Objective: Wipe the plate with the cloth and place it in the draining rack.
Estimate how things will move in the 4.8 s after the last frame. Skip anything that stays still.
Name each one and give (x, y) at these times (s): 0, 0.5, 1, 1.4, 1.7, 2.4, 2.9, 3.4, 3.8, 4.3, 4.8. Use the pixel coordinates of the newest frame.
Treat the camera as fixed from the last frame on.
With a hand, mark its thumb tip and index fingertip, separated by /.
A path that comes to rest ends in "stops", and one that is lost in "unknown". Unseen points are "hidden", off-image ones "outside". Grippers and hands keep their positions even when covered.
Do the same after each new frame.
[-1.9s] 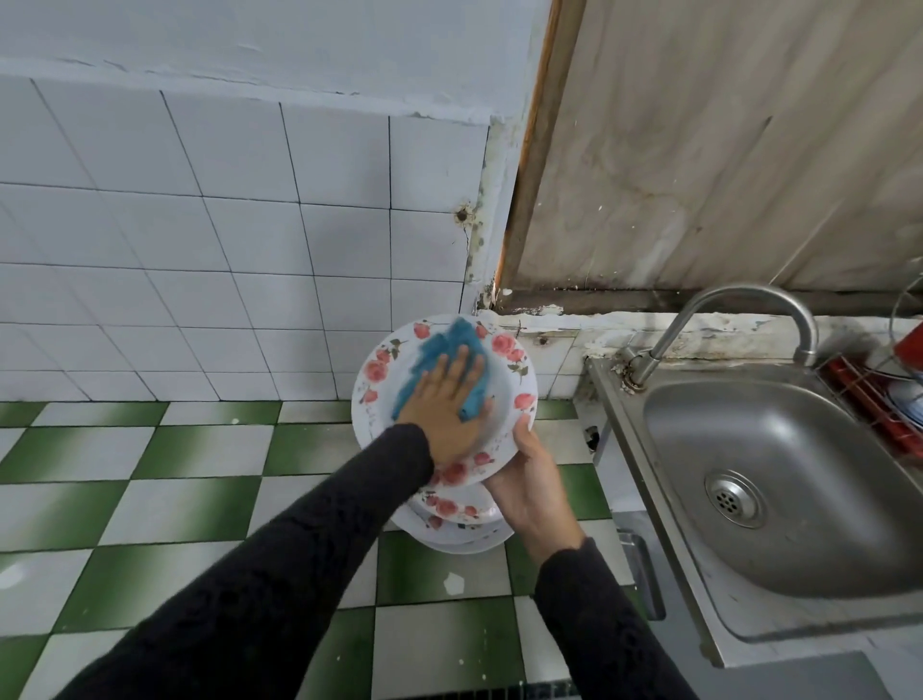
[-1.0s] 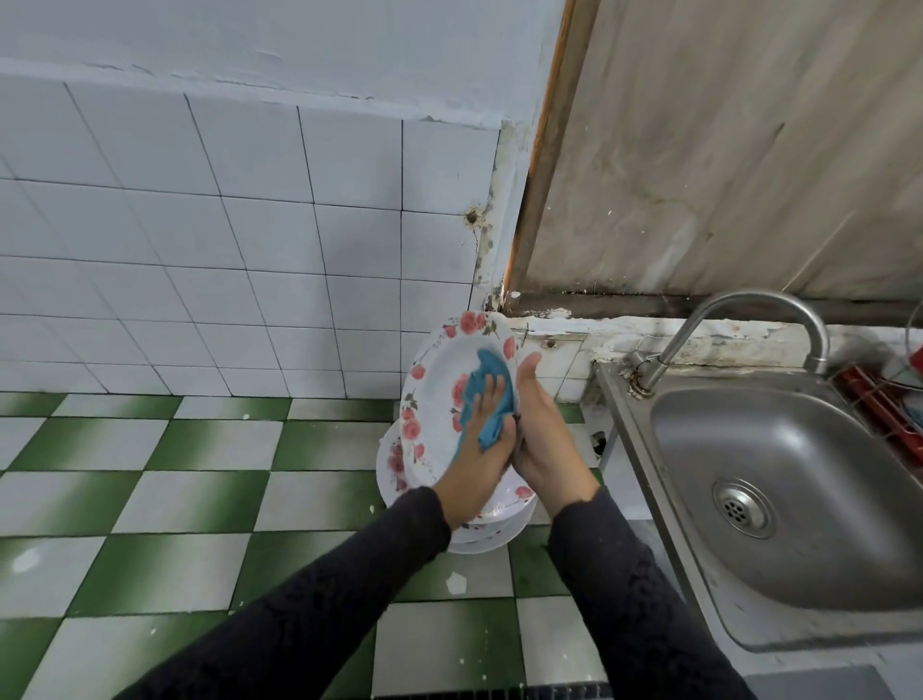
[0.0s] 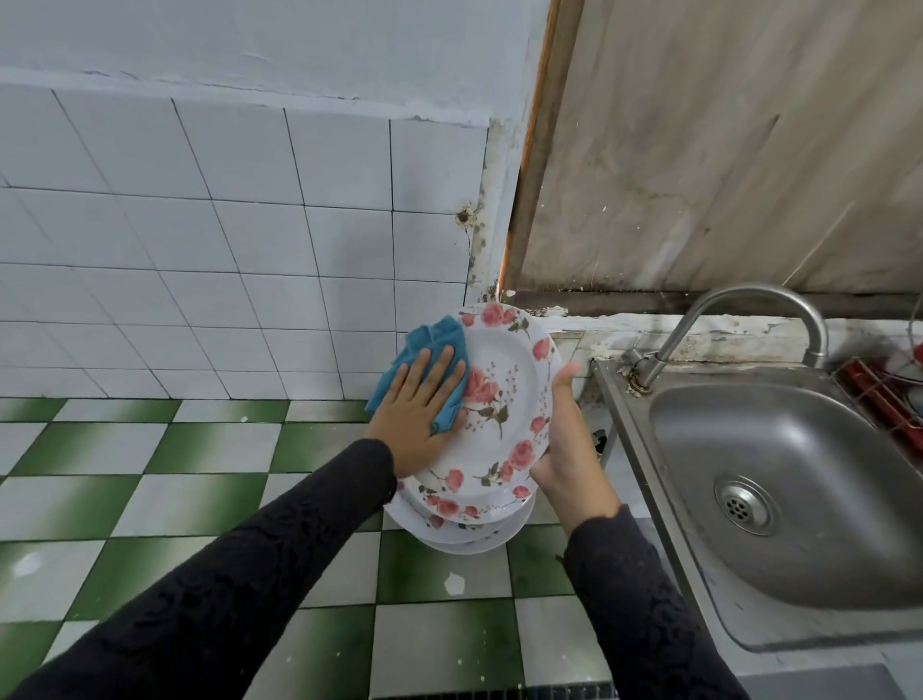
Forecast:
blue cloth: (425, 364) (479, 438) (425, 335) (434, 415) (462, 440) (415, 446) (345, 437) (323, 424) (443, 393) (430, 381) (384, 388)
white plate with red roses: (479, 398) (472, 398) (429, 403) (464, 403) (465, 393) (467, 397) (443, 406) (461, 396) (452, 432) (446, 431) (454, 415)
left hand: (460, 410)/(454, 356) (511, 465)/(510, 417) (469, 369)/(444, 315) (469, 449)/(459, 403) (496, 478)/(496, 420) (434, 457)/(437, 416) (374, 409)/(372, 389) (337, 416)/(349, 406) (459, 410)/(447, 360) (448, 388)/(437, 348) (392, 372)/(405, 358)
right hand: (567, 362)/(514, 356) (551, 360)/(507, 361) (523, 368)/(472, 369) (543, 362)/(501, 361) (552, 348)/(504, 351) (554, 368)/(522, 374) (528, 418)/(504, 409) (535, 396)/(509, 383) (476, 397)/(455, 398) (485, 375)/(460, 391) (533, 378)/(497, 379)

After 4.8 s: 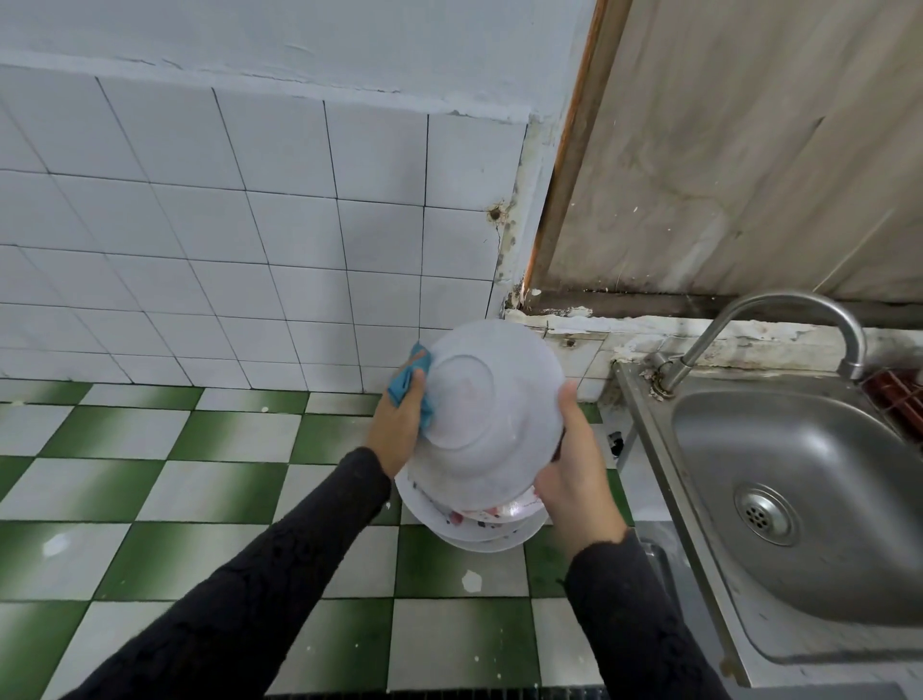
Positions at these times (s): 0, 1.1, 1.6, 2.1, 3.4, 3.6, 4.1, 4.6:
blue cloth: (412, 384) (452, 375) (478, 401) (451, 402) (366, 418) (364, 422) (428, 398) (450, 459)
white plate with red roses: (483, 414) (473, 436) (465, 423) (468, 431) (462, 387) (460, 410) (421, 434) (456, 422)
left hand: (421, 369)/(433, 355) (471, 375)/(461, 345) (498, 436)/(502, 381) (466, 433)/(464, 379) (387, 393)/(393, 378) (383, 400)/(395, 388) (453, 415)/(430, 371) (466, 504)/(482, 452)
right hand: (566, 380)/(527, 379) (516, 377)/(484, 386) (530, 386)/(493, 391) (551, 405)/(507, 401) (536, 404)/(516, 405) (538, 414)/(510, 401) (497, 420)/(471, 410) (527, 417)/(493, 416)

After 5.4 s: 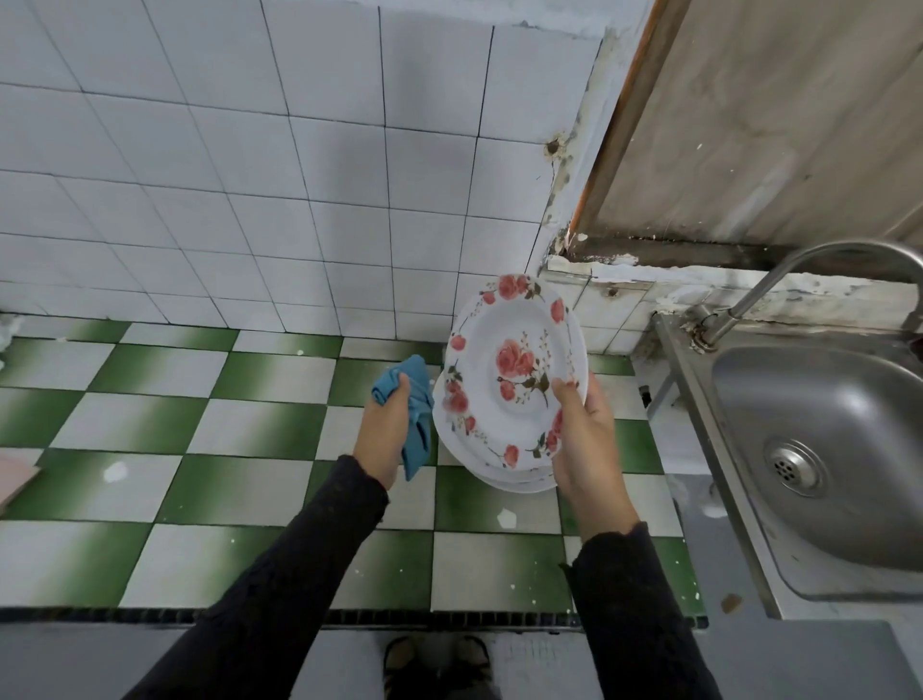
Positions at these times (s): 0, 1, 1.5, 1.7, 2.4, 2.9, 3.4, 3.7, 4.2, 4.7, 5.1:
blue cloth: (408, 408) (668, 486) outside outside outside outside outside outside outside outside outside
white plate with red roses: (512, 372) (757, 481) outside outside outside outside outside outside outside outside hidden
left hand: (407, 375)/(423, 383) (686, 464)/(694, 457) outside outside outside outside outside outside outside outside outside
right hand: (556, 380)/(552, 353) (914, 557)/(904, 506) outside outside outside outside outside outside outside outside outside

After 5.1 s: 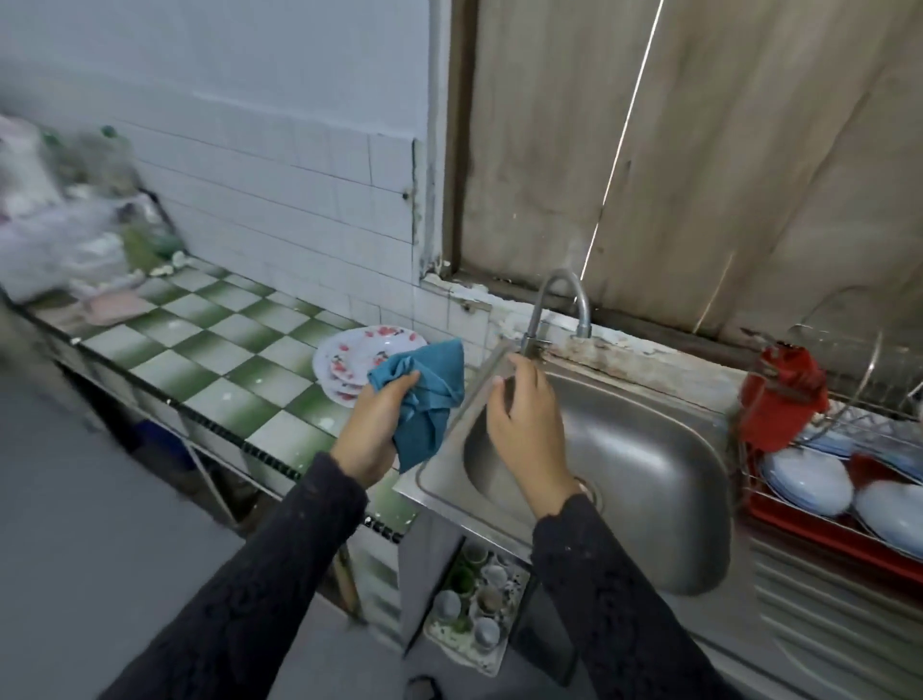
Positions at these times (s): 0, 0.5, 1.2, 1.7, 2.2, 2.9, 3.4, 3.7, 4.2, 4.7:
blue cloth: (424, 393) (304, 370) (297, 351) (272, 316) (269, 322) (269, 326) (267, 316) (308, 335) (327, 302) (340, 294)
white plate with red roses: (372, 354) (372, 354) (372, 354) (383, 365) (379, 361) (381, 358) (369, 351) (364, 340) (360, 337) (357, 334)
left hand: (418, 372)/(423, 360) (300, 358)/(305, 353) (296, 340)/(302, 337) (276, 309)/(285, 308) (274, 314)/(281, 316) (269, 317)/(279, 322) (268, 306)/(281, 314) (305, 347)/(319, 329) (325, 324)/(347, 304) (340, 316)/(359, 294)
right hand: (497, 379)/(505, 357) (395, 379)/(393, 374) (375, 368)/(378, 380) (372, 372)/(382, 368) (380, 353)/(383, 345) (374, 331)/(392, 339) (370, 327)/(372, 332) (365, 321)/(376, 321) (372, 325)/(366, 318) (373, 323)/(364, 315)

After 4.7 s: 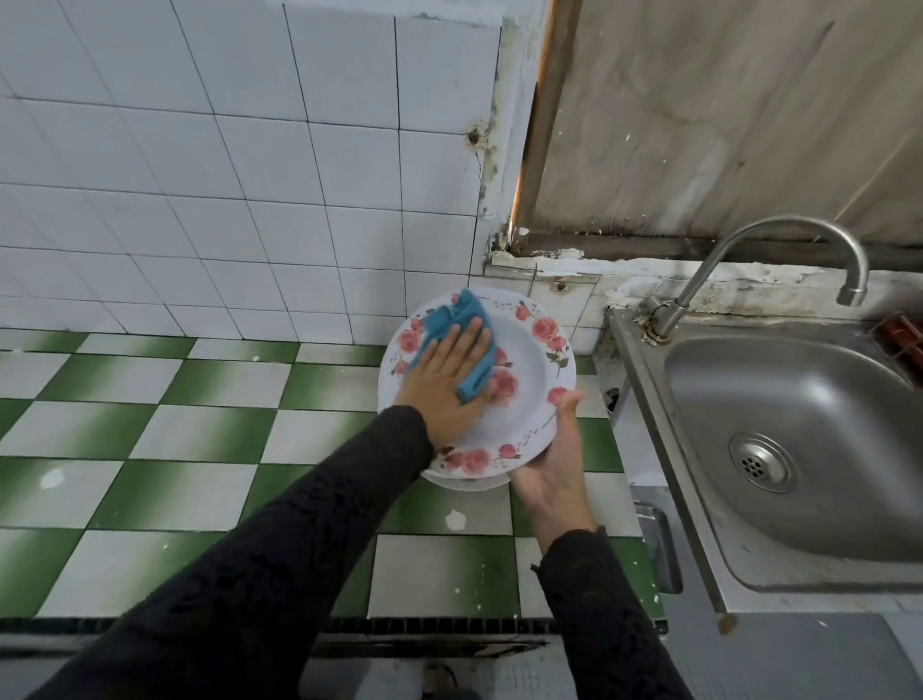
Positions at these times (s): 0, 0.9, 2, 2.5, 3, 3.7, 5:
blue cloth: (459, 341) (466, 339) (495, 350) (433, 356) (505, 368) (496, 437) (365, 411)
white plate with red roses: (477, 384) (449, 375) (452, 371) (488, 380) (451, 377) (500, 381) (487, 364)
left hand: (492, 381)/(483, 329) (507, 363)/(487, 311) (533, 376)/(516, 323) (462, 398)/(453, 347) (538, 389)/(528, 335) (532, 468)/(522, 411) (371, 378)/(385, 382)
right hand: (576, 381)/(519, 363) (546, 365)/(494, 356) (554, 359)/(501, 346) (574, 364)/(531, 349) (554, 369)/(504, 359) (578, 360)/(541, 356) (581, 373)/(548, 360)

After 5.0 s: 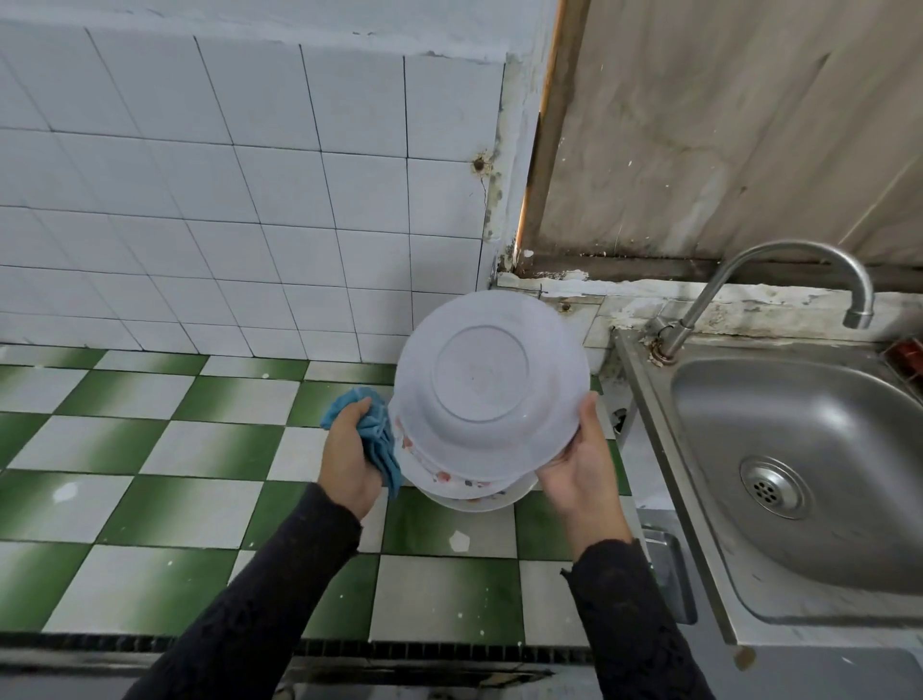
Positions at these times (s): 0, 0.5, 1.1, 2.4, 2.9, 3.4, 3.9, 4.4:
blue cloth: (369, 430) (484, 366) (456, 360) (494, 357) (427, 389) (466, 412) (376, 368) (362, 362)
white plate with red roses: (490, 384) (474, 415) (478, 427) (469, 422) (490, 410) (510, 397) (486, 397) (484, 401)
left hand: (376, 397)/(389, 402) (509, 388)/(499, 330) (476, 366)/(468, 334) (515, 382)/(518, 331) (444, 386)/(439, 364) (481, 430)/(493, 392) (403, 369)/(403, 339) (396, 377)/(360, 341)
right hand: (583, 394)/(551, 381) (522, 384)/(493, 376) (546, 384)/(512, 384) (522, 380)/(492, 379) (577, 385)/(540, 376) (549, 389)/(521, 383) (540, 409)/(539, 397) (565, 395)/(535, 380)

